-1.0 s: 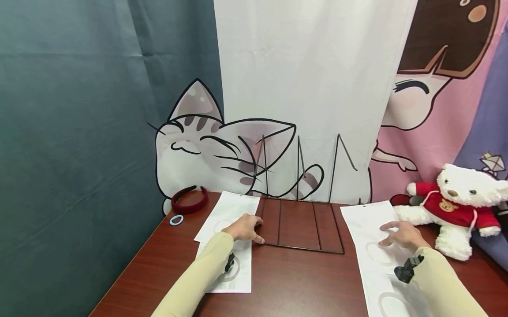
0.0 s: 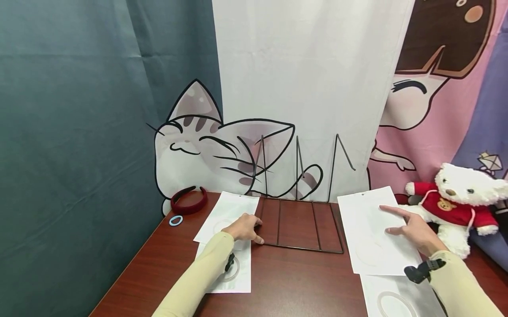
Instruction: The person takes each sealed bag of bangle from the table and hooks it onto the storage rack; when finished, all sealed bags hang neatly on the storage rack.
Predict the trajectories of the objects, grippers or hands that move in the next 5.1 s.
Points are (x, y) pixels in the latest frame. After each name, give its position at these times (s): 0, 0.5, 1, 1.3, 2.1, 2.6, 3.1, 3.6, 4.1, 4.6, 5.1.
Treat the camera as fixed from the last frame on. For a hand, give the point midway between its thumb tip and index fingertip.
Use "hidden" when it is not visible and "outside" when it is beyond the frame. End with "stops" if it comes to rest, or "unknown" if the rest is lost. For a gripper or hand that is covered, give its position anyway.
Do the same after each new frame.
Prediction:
white sealed bag with bangle: (377, 229) (378, 227) (378, 228) (378, 228) (375, 221) (370, 215) (368, 208) (365, 204) (362, 197) (356, 186) (352, 176)
right hand: (385, 220) (385, 216) (385, 215) (385, 214) (384, 208) (382, 204) (380, 197) (376, 193) (369, 184) (364, 173) (360, 165)

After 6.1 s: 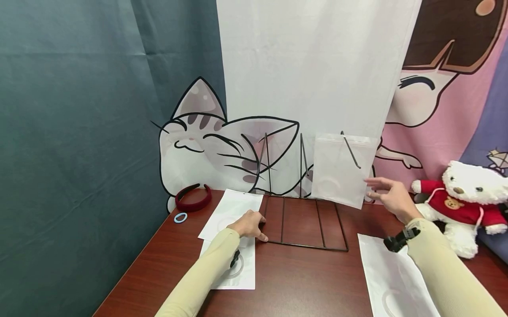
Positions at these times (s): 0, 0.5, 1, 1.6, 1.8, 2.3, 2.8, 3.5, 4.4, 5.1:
white sealed bag with bangle: (395, 279) (395, 279) (395, 279) (396, 280) (396, 279) (391, 268) (380, 260) (361, 220) (359, 205) (356, 196)
right hand: (366, 189) (390, 236) (415, 252) (406, 248) (405, 246) (390, 225) (388, 215) (381, 190) (386, 175) (380, 165)

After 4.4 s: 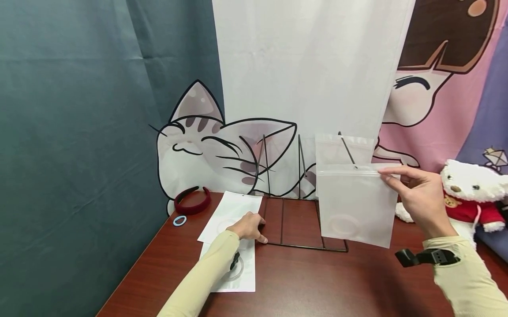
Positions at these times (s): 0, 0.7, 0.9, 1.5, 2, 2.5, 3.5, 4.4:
white sealed bag with bangle: (357, 203) (354, 195) (353, 191) (346, 178) stops
white sealed bag with bangle: (230, 215) (230, 215) (230, 215) (230, 215) (230, 215) (230, 215) (235, 220) (240, 225)
left hand: (265, 234) (265, 233) (265, 233) (265, 233) (265, 233) (264, 232) (223, 213) (231, 209)
right hand: (383, 175) (378, 164) (375, 161) (367, 153) (364, 182) (358, 223) (330, 238) (333, 238)

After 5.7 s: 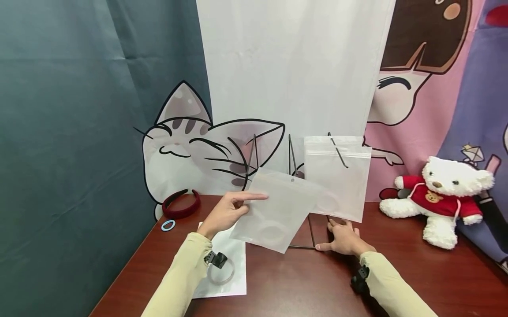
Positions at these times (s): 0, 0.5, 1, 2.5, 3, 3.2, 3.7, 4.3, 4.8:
white sealed bag with bangle: (275, 210) (283, 206) (285, 198) (285, 176) (285, 173) stops
white sealed bag with bangle: (227, 262) (227, 262) (227, 262) (227, 262) (227, 262) (227, 262) (227, 262) (227, 262) (228, 246)
left hand: (256, 203) (264, 200) (268, 193) (272, 174) (268, 182) (260, 186) (236, 210) (207, 219) (204, 218)

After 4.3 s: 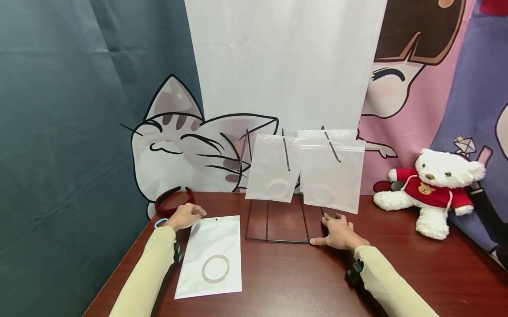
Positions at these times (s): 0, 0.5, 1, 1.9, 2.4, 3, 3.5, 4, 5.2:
white sealed bag with bangle: (212, 254) (214, 255) (211, 251) (213, 244) (219, 236) (237, 209) (233, 204) (233, 198) (237, 175)
left hand: (201, 217) (198, 216) (205, 219) (210, 213) (218, 198) (226, 185) (221, 178) (224, 170) (231, 151)

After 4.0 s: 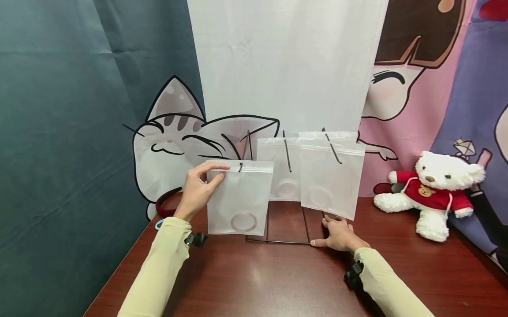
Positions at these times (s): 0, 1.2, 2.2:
white sealed bag with bangle: (239, 197) (243, 175) (245, 169)
left hand: (226, 171) (232, 152) (229, 156)

